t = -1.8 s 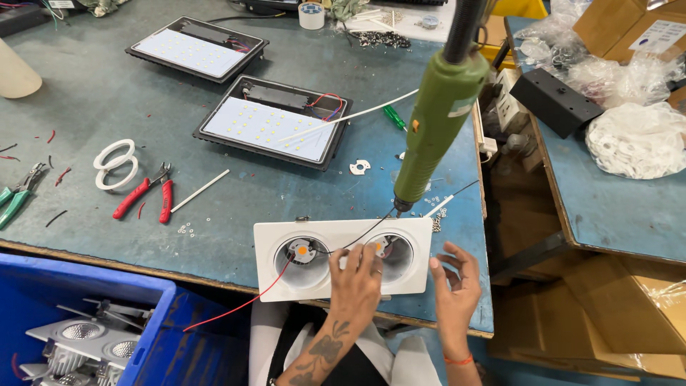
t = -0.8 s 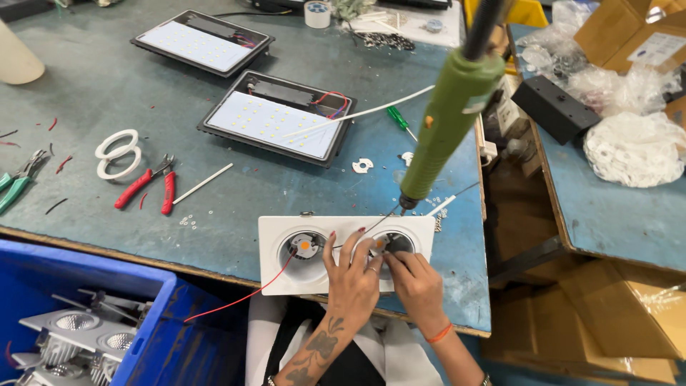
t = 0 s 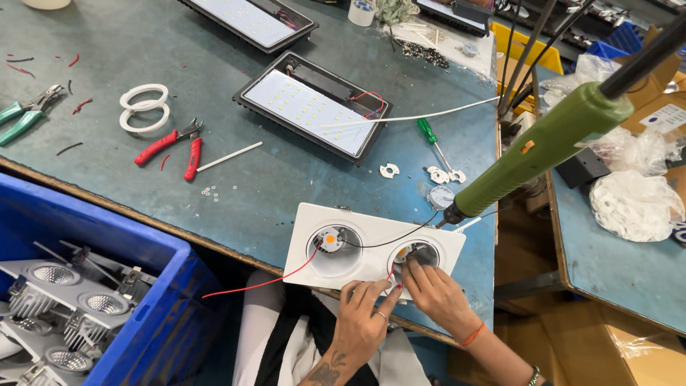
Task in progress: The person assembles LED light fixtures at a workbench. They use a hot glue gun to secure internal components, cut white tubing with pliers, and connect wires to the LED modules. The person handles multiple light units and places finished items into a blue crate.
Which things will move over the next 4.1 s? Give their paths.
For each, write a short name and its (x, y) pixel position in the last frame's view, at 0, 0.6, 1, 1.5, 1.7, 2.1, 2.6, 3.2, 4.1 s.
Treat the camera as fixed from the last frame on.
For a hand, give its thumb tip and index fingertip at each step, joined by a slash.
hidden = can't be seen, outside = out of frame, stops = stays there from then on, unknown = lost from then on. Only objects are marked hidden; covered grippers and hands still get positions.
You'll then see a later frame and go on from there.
left hand: (385, 309)/(396, 288) (385, 302)/(394, 287) (395, 306)/(403, 287) (395, 310)/(404, 294) (395, 311)/(403, 296) (396, 311)/(403, 297) (393, 309)/(399, 294) (396, 291)/(399, 276) (387, 301)/(396, 285)

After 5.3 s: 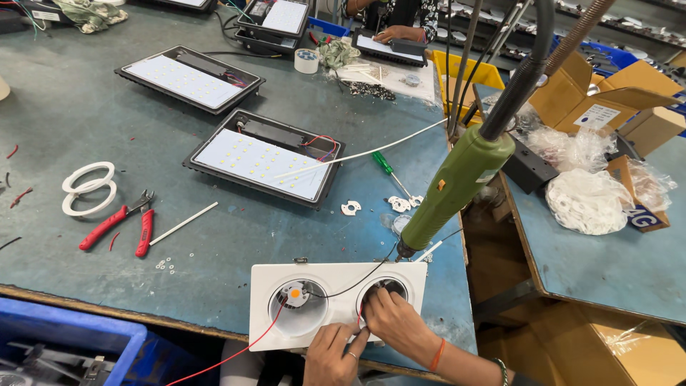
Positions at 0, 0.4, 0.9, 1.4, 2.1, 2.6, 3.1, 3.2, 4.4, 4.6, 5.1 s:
white twin-socket LED downlight fixture: (337, 306) (339, 307) (339, 302) (338, 302) (337, 302) (339, 303) (341, 305) (343, 304) (329, 294) (330, 295) (334, 301)
left hand: (357, 346)/(364, 330) (363, 339)/(371, 322) (367, 335)/(372, 319) (371, 328)/(376, 311) (370, 326)/(369, 265) (370, 324)/(371, 268) (371, 324)/(371, 268) (372, 323)/(372, 267) stops
right hand: (380, 315)/(382, 309) (391, 307)/(389, 303) (388, 312)/(385, 302) (393, 314)/(384, 297) (392, 308)/(385, 294) (394, 312)/(390, 302) (394, 312)/(388, 301) (396, 312)/(391, 303) (389, 305)/(393, 300) (388, 310)/(390, 302) (385, 313)/(386, 303)

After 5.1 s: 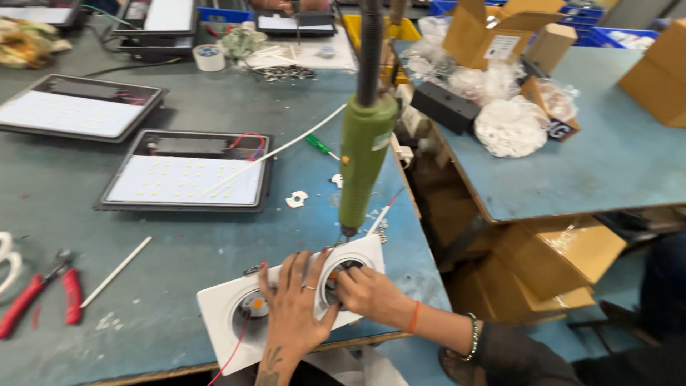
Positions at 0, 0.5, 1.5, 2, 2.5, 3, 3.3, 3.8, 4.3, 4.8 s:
left hand: (336, 304)/(324, 253) (341, 308)/(326, 256) (328, 267)/(327, 243) (322, 272)/(326, 245) (328, 287)/(329, 240) (324, 292)/(329, 241) (323, 292)/(328, 241) (322, 291)/(328, 240) (321, 286)/(330, 242) (321, 282)/(330, 243)
right hand: (348, 293)/(347, 283) (365, 271)/(372, 274) (401, 209)/(400, 207) (359, 257)/(370, 220) (341, 269)/(359, 217) (337, 269)/(352, 226) (337, 267)/(350, 229) (338, 268)/(350, 230) (339, 268)/(349, 235) (342, 261)/(347, 237)

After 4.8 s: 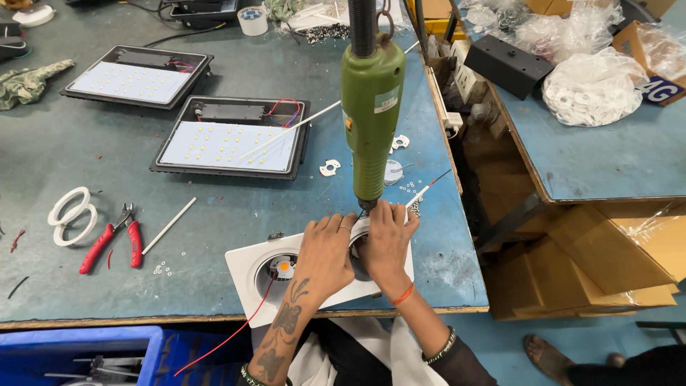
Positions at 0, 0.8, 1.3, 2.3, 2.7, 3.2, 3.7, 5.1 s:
left hand: (340, 251)/(352, 214) (360, 240)/(347, 222) (359, 240)/(350, 213) (348, 282)/(344, 275) stops
right hand: (365, 233)/(370, 209) (379, 241)/(391, 200) (377, 241)/(388, 205) (379, 252)/(370, 248) (377, 253)/(375, 253) (373, 251)/(372, 251) (373, 251)/(373, 253) (372, 258)/(362, 253)

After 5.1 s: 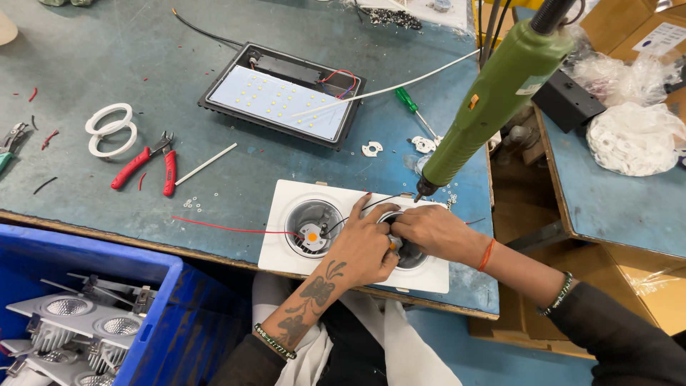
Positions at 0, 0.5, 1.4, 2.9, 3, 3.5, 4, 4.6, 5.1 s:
right hand: (410, 239)/(402, 232) (409, 238)/(400, 232) (409, 238)/(397, 233) (411, 235)/(412, 234) (410, 233)/(412, 232) (409, 230)/(411, 231) (410, 231)/(415, 232) (413, 228)/(421, 229) (408, 238)/(408, 232)

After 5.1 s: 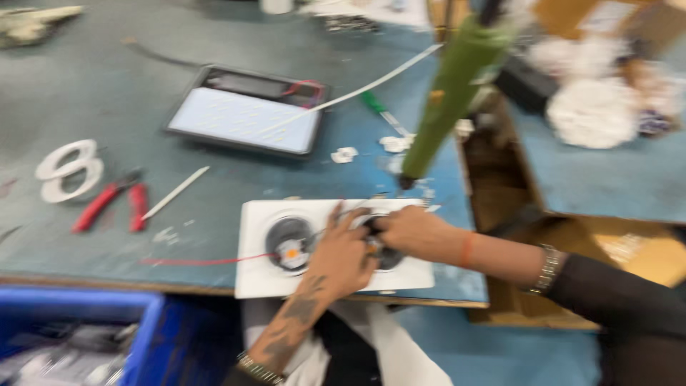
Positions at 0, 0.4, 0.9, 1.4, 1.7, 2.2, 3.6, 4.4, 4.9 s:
white twin-socket LED downlight fixture: (334, 246) (327, 232) (326, 248) (345, 241) (351, 237) (340, 244) stops
left hand: (368, 259)/(365, 255) (359, 252)/(357, 243) (368, 258)/(368, 244) (380, 257)/(373, 249) (372, 258)/(364, 251) (372, 257)/(363, 257) (371, 254)/(367, 252) stops
right hand: (389, 241)/(388, 235) (370, 242)/(375, 242) (386, 241)/(380, 237) (397, 246)/(396, 239) (391, 248)/(392, 239) (413, 235)/(405, 240) (389, 226)/(394, 227) (385, 238)/(387, 237) (382, 240)/(384, 233)

